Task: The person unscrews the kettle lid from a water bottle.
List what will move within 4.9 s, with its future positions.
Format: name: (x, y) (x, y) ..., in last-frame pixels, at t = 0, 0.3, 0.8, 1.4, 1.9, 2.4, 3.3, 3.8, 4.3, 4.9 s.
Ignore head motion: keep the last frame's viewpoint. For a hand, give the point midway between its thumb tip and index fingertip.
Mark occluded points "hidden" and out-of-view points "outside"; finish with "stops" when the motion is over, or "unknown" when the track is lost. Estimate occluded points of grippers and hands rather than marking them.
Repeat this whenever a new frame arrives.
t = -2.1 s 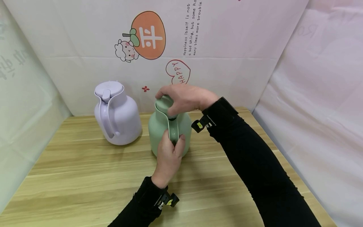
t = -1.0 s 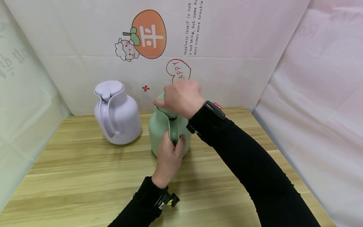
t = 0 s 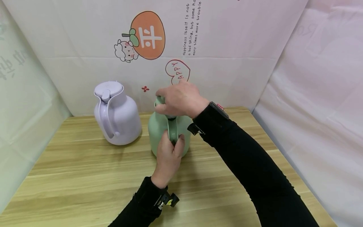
right hand: (165, 104) (163, 104) (162, 104) (164, 106) (165, 109) (162, 95) (171, 103) (168, 104) (162, 102) (162, 106)

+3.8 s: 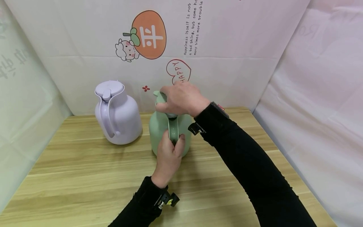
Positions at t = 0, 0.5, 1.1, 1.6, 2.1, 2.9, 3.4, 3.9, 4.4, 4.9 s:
green and white kettle lid: (166, 100) (166, 101) (166, 102) (167, 103) (169, 105) (167, 102) (166, 101) (166, 101) (168, 95) (177, 81)
right hand: (170, 104) (163, 102) (163, 105) (167, 108) (170, 107) (166, 104) (171, 104) (167, 105) (167, 92) (177, 73)

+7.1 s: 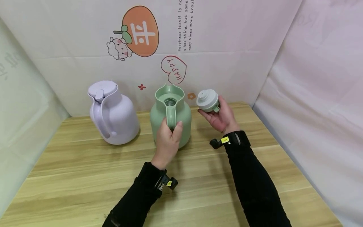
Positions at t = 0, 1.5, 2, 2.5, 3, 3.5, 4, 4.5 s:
green kettle: (171, 117) (175, 110) (176, 106) (176, 103) stops
green and white kettle lid: (208, 101) (208, 105) (209, 105) (208, 108) (206, 111) (205, 113) stops
left hand: (183, 123) (185, 112) (186, 109) (187, 106) (188, 104) stops
right hand: (216, 95) (213, 107) (213, 109) (212, 115) (209, 119) (209, 121) stops

